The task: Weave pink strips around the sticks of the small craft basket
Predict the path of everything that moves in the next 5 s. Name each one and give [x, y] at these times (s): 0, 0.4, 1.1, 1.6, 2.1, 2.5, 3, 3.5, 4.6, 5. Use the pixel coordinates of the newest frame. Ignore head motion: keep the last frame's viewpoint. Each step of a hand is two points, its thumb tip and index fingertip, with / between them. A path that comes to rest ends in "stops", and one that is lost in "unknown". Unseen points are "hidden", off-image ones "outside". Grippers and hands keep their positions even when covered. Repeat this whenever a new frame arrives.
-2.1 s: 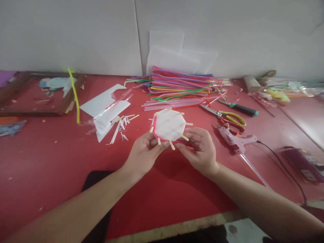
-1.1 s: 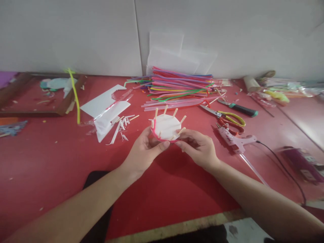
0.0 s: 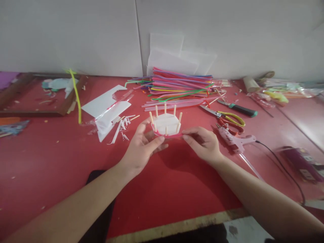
white craft basket with wooden sticks: [167, 124] [163, 122] [167, 127] [167, 127] [159, 121] stops
pink pipe cleaner: [171, 136] [171, 138] [174, 142] [174, 142] [170, 140] [172, 152] [178, 156] [176, 151] [174, 147] [175, 148]
pink hot glue gun: [233, 140] [233, 140] [233, 140] [233, 140] [233, 140] [233, 140] [231, 139] [230, 128] [200, 145] [201, 145]
left hand: [165, 136]/[156, 121] [164, 135]/[152, 121] [172, 142]/[169, 138] [171, 141]/[170, 135] [165, 134]/[163, 133] [165, 134]/[163, 134] [164, 134]/[164, 134] [164, 134]/[161, 131] stops
right hand: [184, 136]/[183, 136] [183, 141]/[178, 141] [179, 143]/[171, 144] [178, 142]/[173, 143] [176, 146]/[171, 145] [179, 154]/[176, 152] [243, 147]/[237, 137] [216, 135]/[215, 135] [199, 147]/[193, 145] [200, 147]/[196, 148]

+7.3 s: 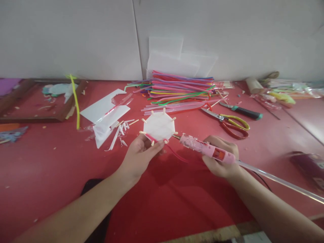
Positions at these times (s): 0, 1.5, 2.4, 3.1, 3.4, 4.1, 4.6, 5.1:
white craft basket with wooden sticks: [159, 126] [159, 126] [154, 124] [158, 127] [162, 130] [168, 134] stops
pink pipe cleaner: [177, 156] [177, 156] [177, 154] [181, 159] [173, 149] [178, 146] [178, 146] [178, 150]
pink hot glue gun: [208, 149] [210, 148] [220, 147] [239, 147] stops
left hand: [165, 141]/[160, 137] [163, 143]/[157, 141] [160, 137]/[157, 135] [164, 141]/[161, 136] [168, 145]/[164, 139] [173, 149]/[170, 140] [173, 150]/[171, 141] [173, 149]/[172, 142]
right hand: [207, 151]/[211, 156] [207, 150]/[212, 156] [235, 150]/[219, 142] unknown

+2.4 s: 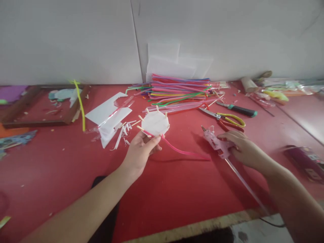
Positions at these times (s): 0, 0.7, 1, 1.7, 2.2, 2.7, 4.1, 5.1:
white craft basket with wooden sticks: [155, 124] [159, 126] [162, 129] [168, 132] [168, 134] [169, 133] stops
pink pipe cleaner: [177, 151] [181, 154] [174, 146] [178, 143] [178, 143] [178, 147] [178, 147] [182, 147]
pink hot glue gun: [217, 143] [232, 141] stops
left hand: [161, 135]/[158, 133] [165, 139]/[161, 134] [168, 142]/[165, 137] [173, 145]/[171, 137] [173, 146]/[171, 139] [173, 145]/[172, 139] [176, 151]/[172, 141] [174, 150]/[174, 143]

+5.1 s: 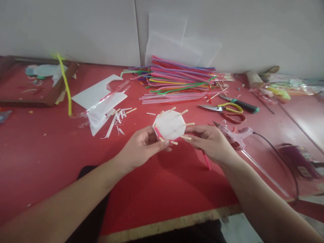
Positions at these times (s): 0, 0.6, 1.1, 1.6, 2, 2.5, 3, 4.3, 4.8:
white craft basket with wooden sticks: [170, 125] [174, 123] [174, 120] [176, 119] [170, 117] [165, 114] [166, 115] [167, 119] [171, 118]
pink pipe cleaner: [180, 139] [181, 140] [176, 137] [175, 138] [173, 138] [174, 135] [172, 134] [166, 135] [167, 137]
left hand: [173, 142]/[173, 135] [177, 146]/[175, 131] [175, 140]/[174, 135] [172, 139]/[171, 137] [167, 133]/[165, 130] [163, 129]/[160, 127] [163, 130]/[161, 127] [166, 133]/[166, 128] [167, 134]/[167, 131]
right hand: [182, 138]/[180, 134] [182, 137]/[190, 143] [177, 136]/[183, 145] [177, 139]/[181, 145] [174, 139]/[177, 143] [189, 132]/[188, 139] [175, 141]/[175, 137] [178, 148]/[164, 141] [171, 144]/[167, 143]

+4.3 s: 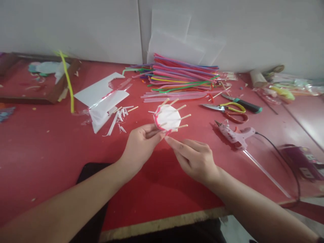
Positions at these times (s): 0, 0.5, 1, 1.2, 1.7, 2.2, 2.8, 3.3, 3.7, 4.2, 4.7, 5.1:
white craft basket with wooden sticks: [168, 117] [173, 117] [174, 115] [174, 115] [175, 115] [175, 116] [175, 119] [176, 120] [175, 121] [171, 119] stops
left hand: [167, 132]/[167, 126] [169, 132]/[168, 129] [171, 134]/[171, 132] [171, 134]/[172, 130] [172, 136]/[171, 131] [170, 137]/[172, 130] [174, 142]/[175, 133] [172, 142]/[175, 130] [174, 144]/[176, 134] [172, 135]/[169, 134] [173, 136]/[171, 133] [174, 135]/[172, 133]
right hand: [179, 147]/[166, 139] [172, 142]/[168, 141] [174, 138]/[176, 143] [174, 138]/[179, 145] [177, 134]/[179, 142] [178, 134]/[180, 143] [179, 136]/[179, 141] [179, 137]/[180, 143] [177, 137]/[180, 144] [178, 138]/[174, 137] stops

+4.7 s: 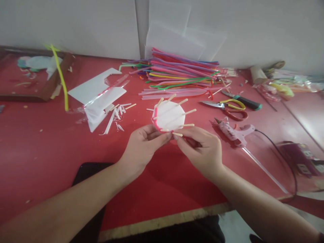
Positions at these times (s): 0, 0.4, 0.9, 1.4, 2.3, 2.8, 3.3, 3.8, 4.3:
right hand: [179, 136]/[172, 135] [178, 137]/[172, 134] [177, 136]/[173, 133] [178, 137]/[174, 135] [177, 137]/[172, 135] [178, 137]/[172, 136] [178, 137]/[173, 135] [180, 138]/[172, 135] [178, 136]/[179, 136]

